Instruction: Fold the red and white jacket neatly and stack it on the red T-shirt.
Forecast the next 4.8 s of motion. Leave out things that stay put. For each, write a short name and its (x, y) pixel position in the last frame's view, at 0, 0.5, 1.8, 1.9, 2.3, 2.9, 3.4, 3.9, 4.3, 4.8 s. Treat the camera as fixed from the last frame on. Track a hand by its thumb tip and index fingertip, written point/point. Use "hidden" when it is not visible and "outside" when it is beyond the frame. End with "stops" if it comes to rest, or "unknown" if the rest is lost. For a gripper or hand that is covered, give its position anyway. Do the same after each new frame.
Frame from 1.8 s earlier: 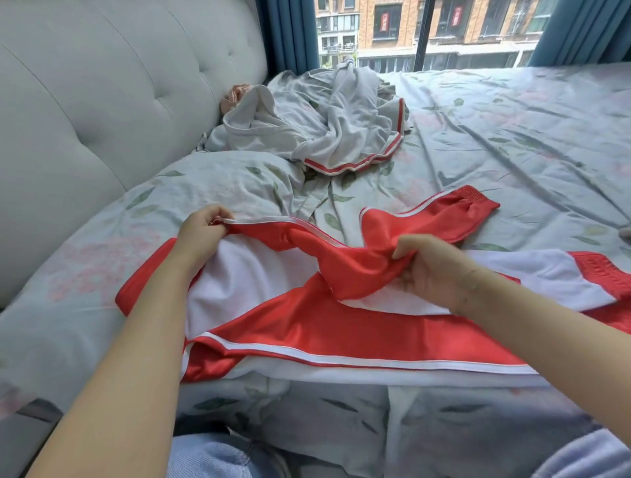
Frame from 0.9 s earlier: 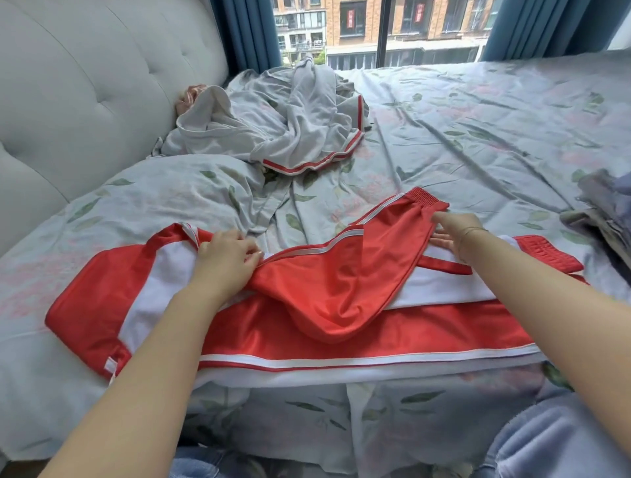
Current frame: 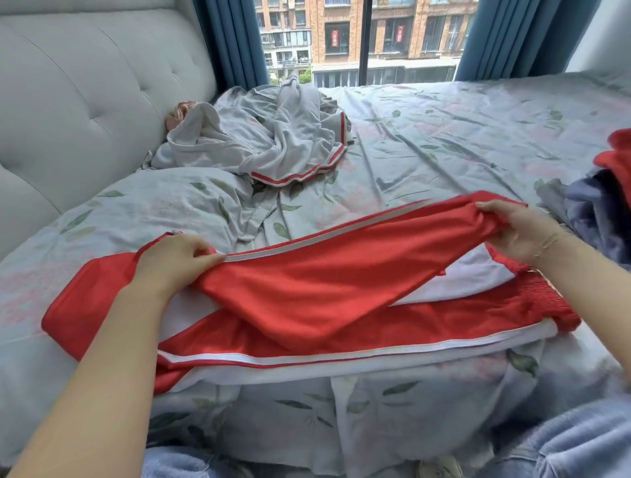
red and white zip jacket: (315, 291) (321, 303) (289, 316) (289, 316) (253, 309) (295, 291) (449, 274) (469, 292) (448, 286) (437, 298)
left hand: (223, 253)/(211, 263) (351, 349)/(334, 290) (107, 290)/(103, 287) (84, 306)/(60, 320) (156, 371)/(124, 364) (251, 274)/(248, 259) (568, 316)/(560, 307) (372, 284)/(359, 267) (394, 303)/(395, 308) (390, 322)/(383, 301)
right hand: (474, 210)/(476, 208) (492, 264)/(509, 240) (265, 282)/(257, 272) (239, 268)/(228, 260) (181, 249)/(168, 236) (276, 160)/(272, 170) (514, 218)/(497, 210) (475, 219)/(459, 218) (446, 295)/(436, 301) (471, 300)/(443, 306)

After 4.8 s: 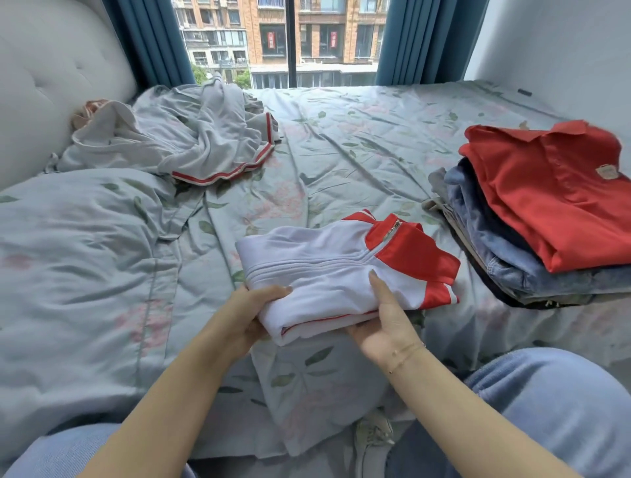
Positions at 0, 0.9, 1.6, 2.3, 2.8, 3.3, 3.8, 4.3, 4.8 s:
red and white zip jacket: (340, 271) (262, 256) (270, 267) (274, 273) (276, 273) (275, 269) (274, 268) (293, 248) (577, 122)
left hand: (296, 294)/(296, 279) (227, 301)/(214, 296) (215, 333)/(211, 333) (213, 223)/(206, 228) (211, 235)/(198, 224) (251, 244)/(240, 222) (229, 251)/(233, 259) (247, 228)/(257, 229) (529, 86)/(537, 93)
right hand: (364, 269)/(348, 278) (303, 239)/(305, 237) (336, 305)/(351, 305) (294, 206)/(299, 214) (304, 214)/(308, 211) (281, 240)/(274, 221) (294, 239)/(294, 248) (310, 216)/(301, 225) outside/(596, 87)

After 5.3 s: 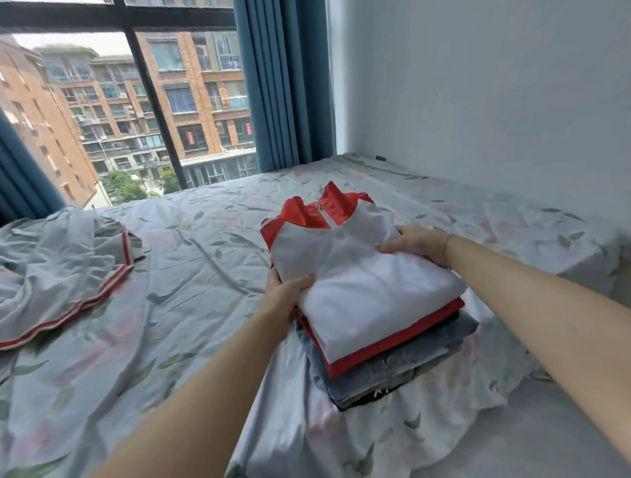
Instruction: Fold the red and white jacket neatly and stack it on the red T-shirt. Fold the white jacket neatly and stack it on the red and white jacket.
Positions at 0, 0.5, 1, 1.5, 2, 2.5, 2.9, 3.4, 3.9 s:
red and white zip jacket: (357, 268) (316, 227) stops
white jacket with red stripes: (54, 276) (54, 276) (54, 276) (54, 276) (54, 276) (54, 276) (27, 281) (69, 347) (91, 378)
left hand: (316, 277)/(298, 263) (329, 255)/(305, 217) (285, 276)/(271, 230) outside outside outside outside outside outside
right hand: (377, 252)/(373, 246) (364, 246)/(363, 208) (321, 266)/(316, 227) (68, 348)/(63, 308) outside outside outside outside outside

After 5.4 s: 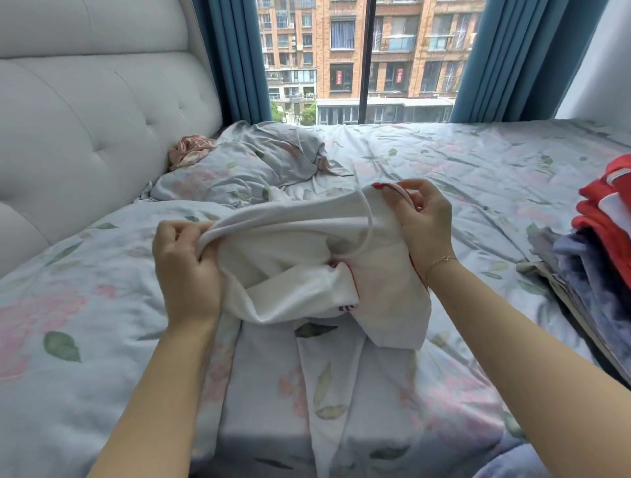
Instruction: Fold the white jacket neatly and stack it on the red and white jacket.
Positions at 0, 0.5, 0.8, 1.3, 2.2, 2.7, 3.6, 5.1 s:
white jacket with red stripes: (320, 261) (323, 265) (350, 134) (365, 28) (277, 222) (173, 309) (201, 299) (351, 276)
left hand: (214, 236)/(211, 225) (218, 231)/(253, 233) outside unknown
right hand: (384, 187)/(389, 190) (409, 201)/(400, 203) outside unknown

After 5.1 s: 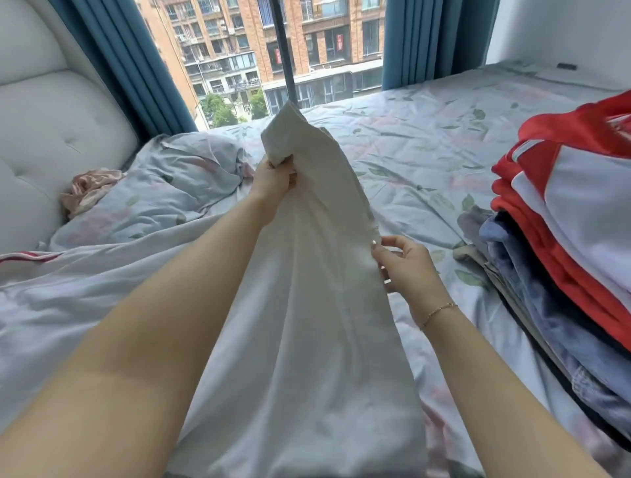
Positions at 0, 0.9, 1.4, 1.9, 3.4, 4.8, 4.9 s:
white jacket with red stripes: (276, 310) (149, 370) (165, 377) (178, 375) (190, 412) (143, 428) (145, 431)
left hand: (293, 162)/(295, 156) outside/(270, 392) outside/(259, 460) outside outside outside/(194, 477) outside
right hand: (370, 242)/(366, 246) (370, 375)/(378, 327) (435, 408)/(402, 345) outside/(269, 440) outside (448, 372)/(407, 350) (466, 374)/(417, 356)

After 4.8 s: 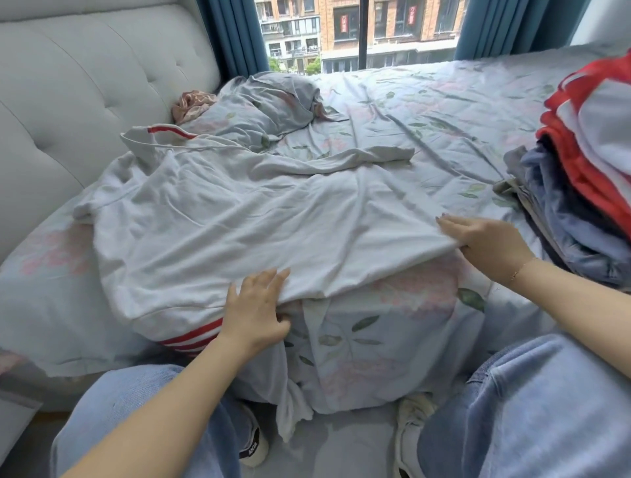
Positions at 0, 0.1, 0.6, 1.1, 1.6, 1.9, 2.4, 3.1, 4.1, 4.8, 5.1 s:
white jacket with red stripes: (261, 232) (264, 233) (262, 234) (248, 211) (247, 205) (250, 204) (250, 205) (248, 210) (247, 202) (263, 206) (260, 207)
left hand: (286, 320)/(287, 271) (280, 323)/(286, 275) (261, 333)/(286, 288) (267, 252)/(261, 256) (282, 203)/(282, 206) (285, 213)/(283, 207) (352, 229)/(347, 207) (223, 246)/(239, 239) (108, 209)/(107, 229) (115, 198)/(94, 197) (105, 221)/(82, 215)
right hand: (473, 240)/(445, 223) (487, 240)/(452, 225) (471, 268)/(445, 256) (474, 205)/(474, 199) (425, 172)/(434, 188) (420, 189)/(431, 192) (378, 216)/(375, 193) (278, 269)/(310, 272) (254, 137)/(260, 140) (287, 262)/(259, 242) (277, 265)/(247, 250)

